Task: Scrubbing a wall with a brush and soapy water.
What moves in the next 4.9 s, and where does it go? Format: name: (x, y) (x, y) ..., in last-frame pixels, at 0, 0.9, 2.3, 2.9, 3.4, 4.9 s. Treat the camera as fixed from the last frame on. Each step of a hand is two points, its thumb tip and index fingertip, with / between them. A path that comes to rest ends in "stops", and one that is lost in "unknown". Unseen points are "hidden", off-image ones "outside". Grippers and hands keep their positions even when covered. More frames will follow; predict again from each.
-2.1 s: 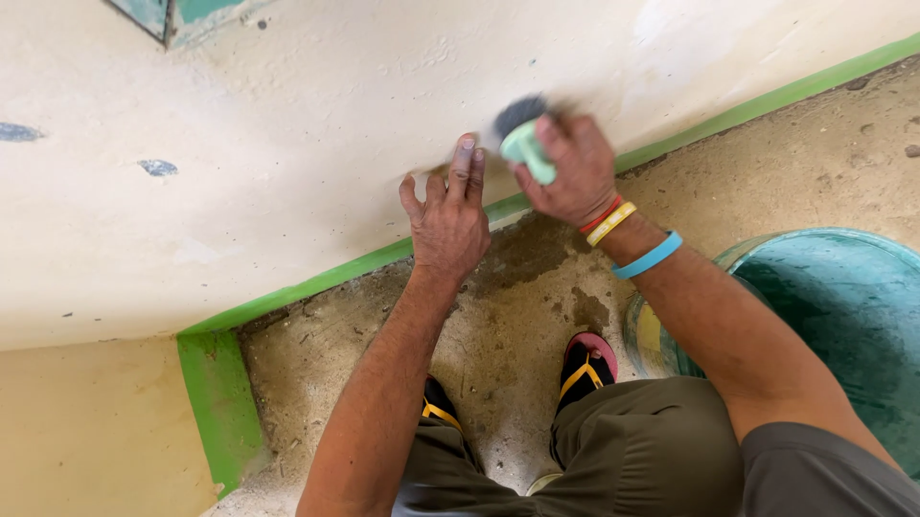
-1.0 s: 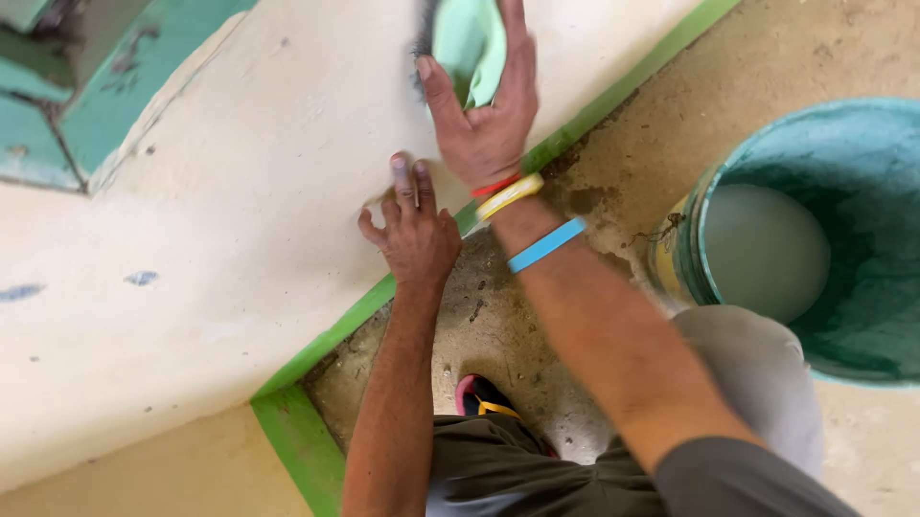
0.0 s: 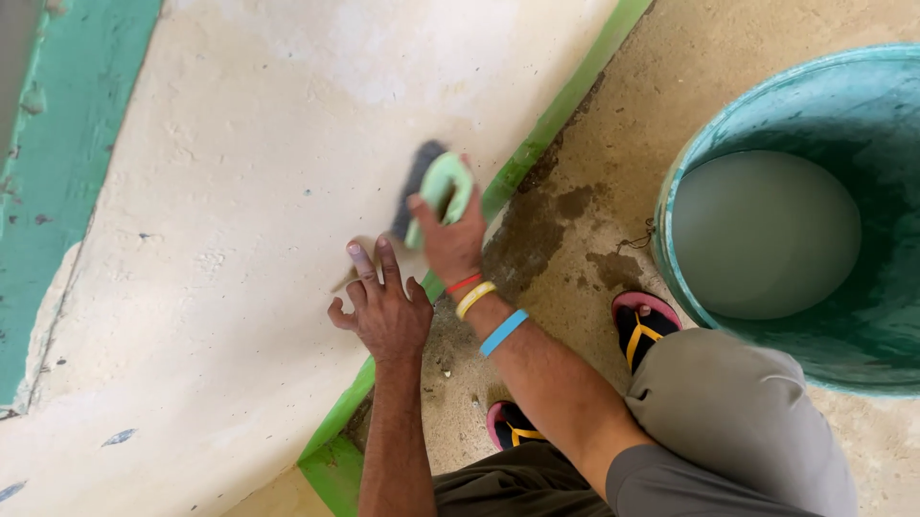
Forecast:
light green scrub brush: (434, 191) (425, 194) (414, 218) (433, 206) (391, 237) (424, 228)
teal plastic bucket: (798, 223) (798, 223) (798, 223) (798, 223) (798, 223) outside
left hand: (407, 282)/(380, 241) (392, 285)/(371, 247) (383, 291)/(367, 250) (388, 291)/(370, 250) (392, 281)/(378, 258) (439, 270)/(391, 247)
right hand: (409, 200)/(456, 160) (411, 203)/(460, 162) (400, 235)/(443, 183) (408, 218)/(452, 167) (385, 249)/(414, 198) outside

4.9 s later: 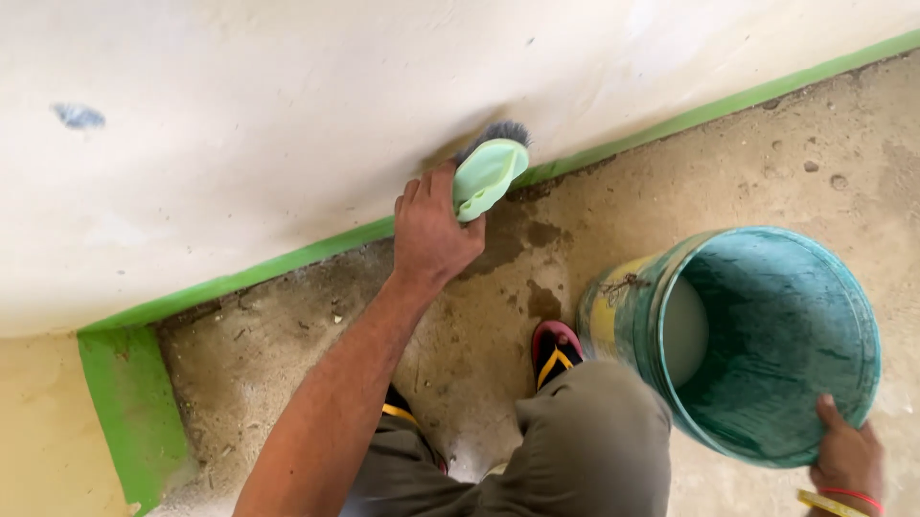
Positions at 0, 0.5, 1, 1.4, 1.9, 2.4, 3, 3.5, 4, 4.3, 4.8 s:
light green scrub brush: (490, 171) (525, 204) (518, 218) (528, 176) (504, 193) (527, 166) (772, 233) (898, 325) (721, 292) (749, 292) (808, 291)
teal plastic bucket: (747, 345) (754, 328) (764, 304) stops
left hand: (474, 215)/(448, 168) (510, 211)/(481, 181) (510, 233)/(478, 192) (534, 245)/(487, 186) (466, 249)/(446, 203) (455, 219)/(454, 194) (704, 253)/(744, 200) (822, 324)/(869, 285) (724, 318)/(734, 295) (720, 310)/(717, 297) (737, 329)/(760, 287)

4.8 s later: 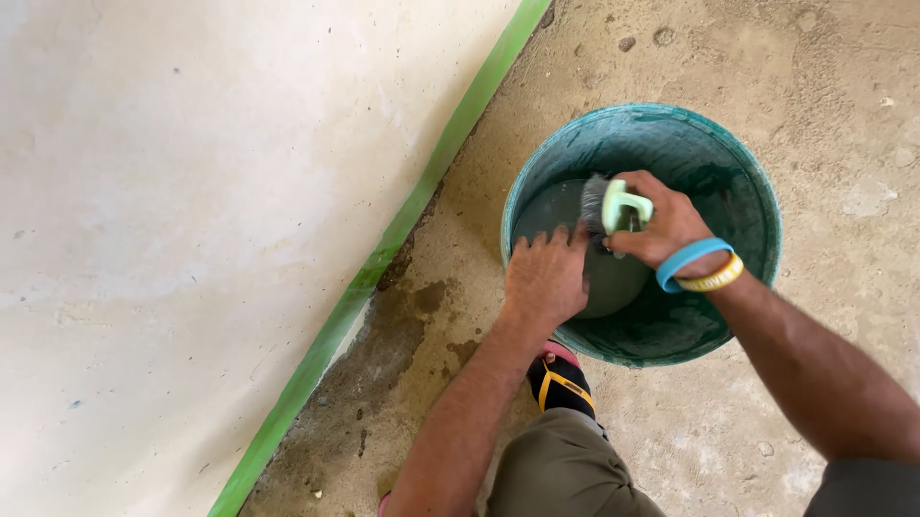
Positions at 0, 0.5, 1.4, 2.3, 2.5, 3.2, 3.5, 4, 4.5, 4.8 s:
light green scrub brush: (615, 208) (633, 230) (138, 403) (254, 367) (249, 364) (238, 356) (257, 358) (255, 367) (288, 358) (262, 369)
left hand: (584, 283)/(579, 227) (606, 277)/(590, 219) (206, 423)/(134, 410) (159, 450)/(103, 446) (158, 450)/(100, 451) (186, 429)/(151, 406) (196, 428)/(160, 401) (194, 437)/(152, 410) stops
right hand: (609, 243)/(610, 190) (610, 269)/(631, 194) (173, 416)/(106, 384) (228, 382)/(277, 331) (231, 383)/(282, 336) (225, 376)/(271, 330) (242, 369)/(296, 330) (236, 380)/(279, 333) (269, 365)/(313, 332) (236, 383)/(280, 340)

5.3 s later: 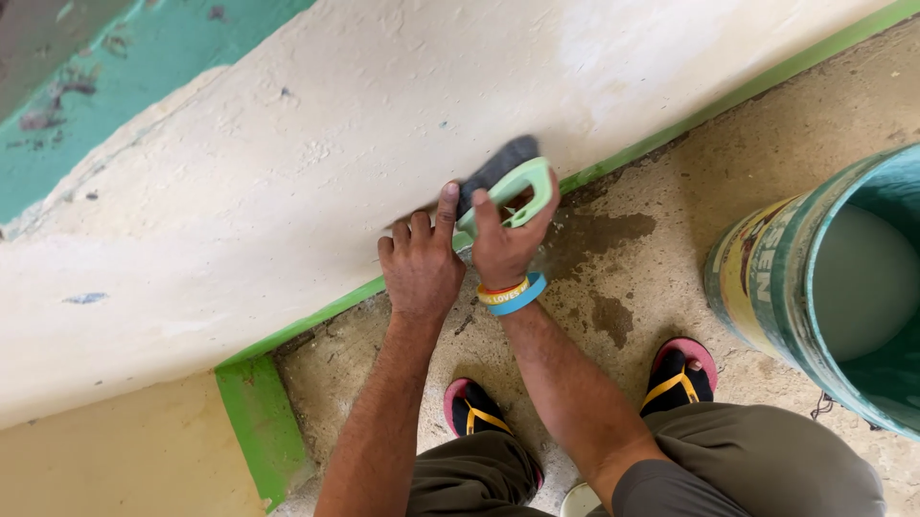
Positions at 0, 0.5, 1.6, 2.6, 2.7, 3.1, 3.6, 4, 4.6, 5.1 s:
light green scrub brush: (506, 187) (526, 173) (547, 193) (529, 209) (547, 212) (553, 208) (546, 202) (555, 204) (534, 215) (585, 197)
left hand: (437, 234)/(446, 182) (432, 240)/(442, 183) (446, 242)/(446, 187) (449, 242)/(444, 190) (450, 242)/(446, 191) (477, 259)/(498, 203) stops
right hand: (497, 190)/(554, 175) (499, 181)/(561, 158) (524, 195)/(576, 178) (527, 201)/(565, 195) (541, 201)/(571, 200) (552, 201)/(575, 202) (545, 195)/(585, 192) (547, 201)/(576, 198) (540, 208)/(558, 207) (584, 193)/(608, 204)

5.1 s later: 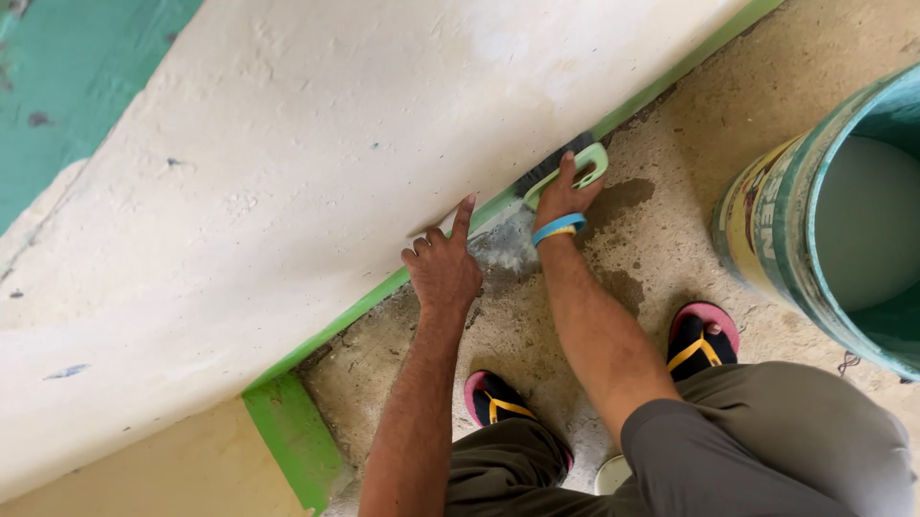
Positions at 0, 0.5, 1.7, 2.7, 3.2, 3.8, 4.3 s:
light green scrub brush: (562, 168) (528, 202) (553, 189) (530, 204) (569, 175) (524, 195) (549, 167)
right hand: (558, 165)/(589, 171) (545, 189)/(558, 195) (552, 183)/(561, 180) (528, 202)/(548, 193) (557, 178)/(582, 171) (523, 190)/(551, 184) (531, 176)/(570, 160)

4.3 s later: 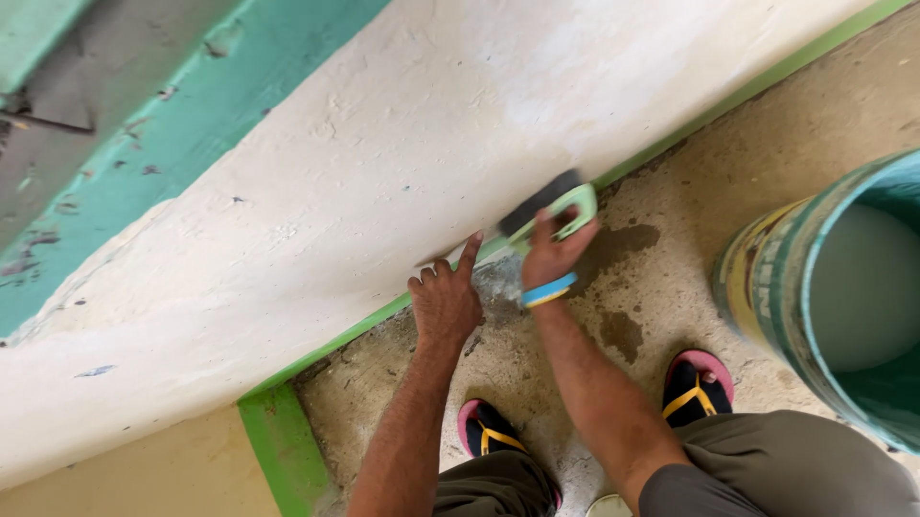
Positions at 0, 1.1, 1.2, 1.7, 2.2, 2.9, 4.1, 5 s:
light green scrub brush: (551, 210) (452, 227) (506, 187) (413, 228) (443, 172) (423, 144) (310, 220) (410, 135)
left hand: (463, 291)/(470, 235) (476, 283)/(445, 238) (466, 284)/(441, 227) (462, 278)/(438, 224) (453, 283)/(437, 218) (446, 279)/(426, 223) (420, 258)/(337, 222) (414, 266)/(348, 212)
right hand: (534, 216)/(570, 205) (457, 228)/(499, 183) (469, 216)/(517, 167) (419, 237)/(454, 189) (397, 218)/(446, 151) (366, 210)/(410, 135) (326, 240)/(344, 175) (350, 201)/(370, 131)

